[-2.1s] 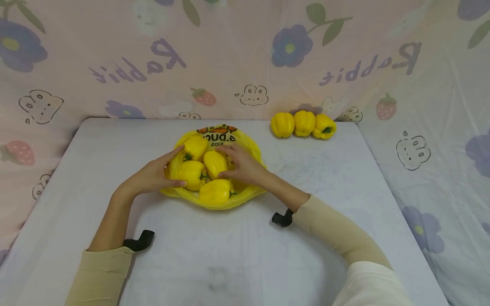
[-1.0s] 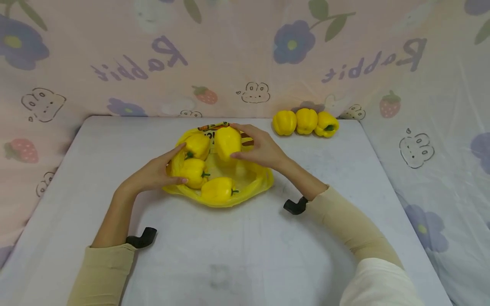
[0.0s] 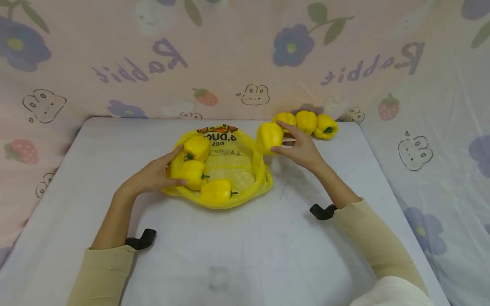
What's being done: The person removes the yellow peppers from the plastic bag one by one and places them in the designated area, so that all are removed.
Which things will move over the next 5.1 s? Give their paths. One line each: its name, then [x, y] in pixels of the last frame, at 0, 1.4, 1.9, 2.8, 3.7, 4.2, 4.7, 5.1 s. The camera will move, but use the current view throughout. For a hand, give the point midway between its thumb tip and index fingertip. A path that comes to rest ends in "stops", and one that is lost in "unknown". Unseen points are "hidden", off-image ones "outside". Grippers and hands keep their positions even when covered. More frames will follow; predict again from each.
yellow bell pepper: [269, 138] [286, 148] stops
right hand: [276, 135] [292, 144] [293, 143] [293, 139] [259, 157] [235, 173] [223, 184] [219, 193]

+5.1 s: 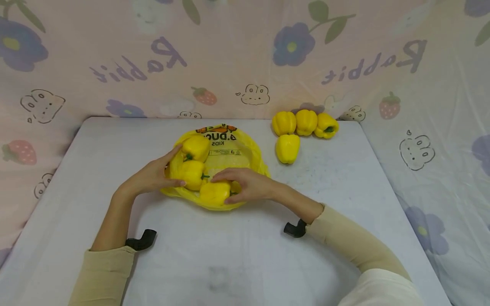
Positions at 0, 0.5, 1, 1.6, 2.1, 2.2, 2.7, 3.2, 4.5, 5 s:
yellow bell pepper: [215, 194] [217, 196] [221, 184] [243, 161] [266, 145] [270, 143] [286, 135] [303, 129] [312, 138] [309, 143]
right hand: [218, 193] [216, 197] [221, 186] [241, 162] [266, 146] [270, 143] [286, 133] [304, 125] [316, 133] [314, 137]

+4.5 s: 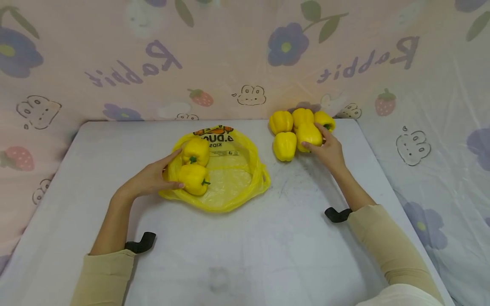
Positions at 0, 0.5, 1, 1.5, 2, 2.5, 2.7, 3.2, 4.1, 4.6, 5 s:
right hand: [313, 132] [310, 136] [309, 134] [303, 128] [280, 128] [260, 129] [251, 131] [224, 135] [207, 145] [202, 143] [202, 143]

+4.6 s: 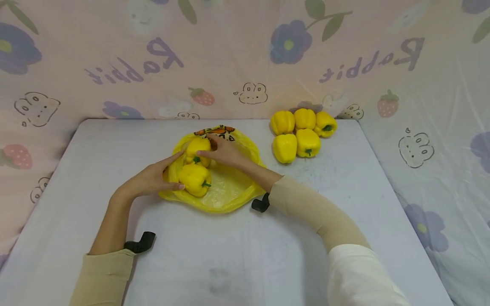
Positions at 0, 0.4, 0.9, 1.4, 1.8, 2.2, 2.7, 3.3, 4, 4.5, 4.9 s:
yellow bell pepper: [198, 152] [200, 151] [204, 147] [218, 141] [231, 137] [250, 133] [275, 129] [299, 123] [320, 124] [330, 128] [335, 133]
right hand: [203, 143] [203, 142] [206, 139] [219, 133] [233, 128] [253, 124] [278, 119] [304, 113] [328, 114] [339, 120] [344, 124]

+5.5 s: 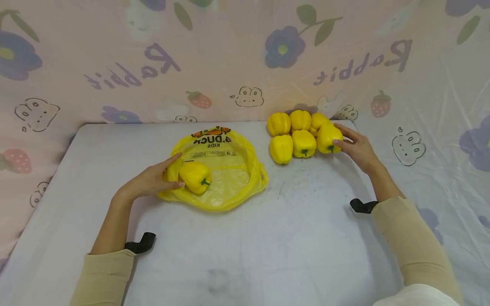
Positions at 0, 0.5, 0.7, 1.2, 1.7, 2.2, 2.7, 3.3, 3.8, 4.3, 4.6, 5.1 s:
right hand: [337, 131] [334, 138] [334, 138] [336, 136] [334, 129] [314, 130] [289, 137] [265, 142] [243, 150] [222, 157] [211, 163] [196, 171]

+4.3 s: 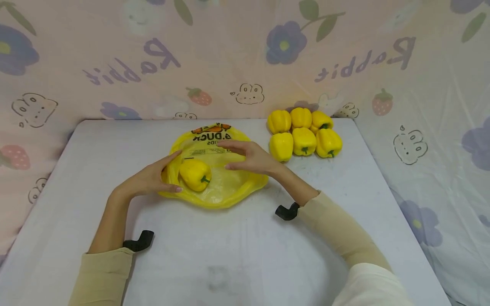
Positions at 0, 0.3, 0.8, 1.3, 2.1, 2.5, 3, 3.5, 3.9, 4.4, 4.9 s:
yellow bell pepper: [195, 175] [195, 175] [195, 175] [196, 175] [198, 172] [208, 164] [222, 160] [241, 157] [257, 157] [275, 161] [290, 169]
right hand: [222, 155] [211, 161] [196, 169] [192, 170] [195, 171] [205, 163] [219, 158] [240, 153] [257, 152] [277, 157] [293, 165]

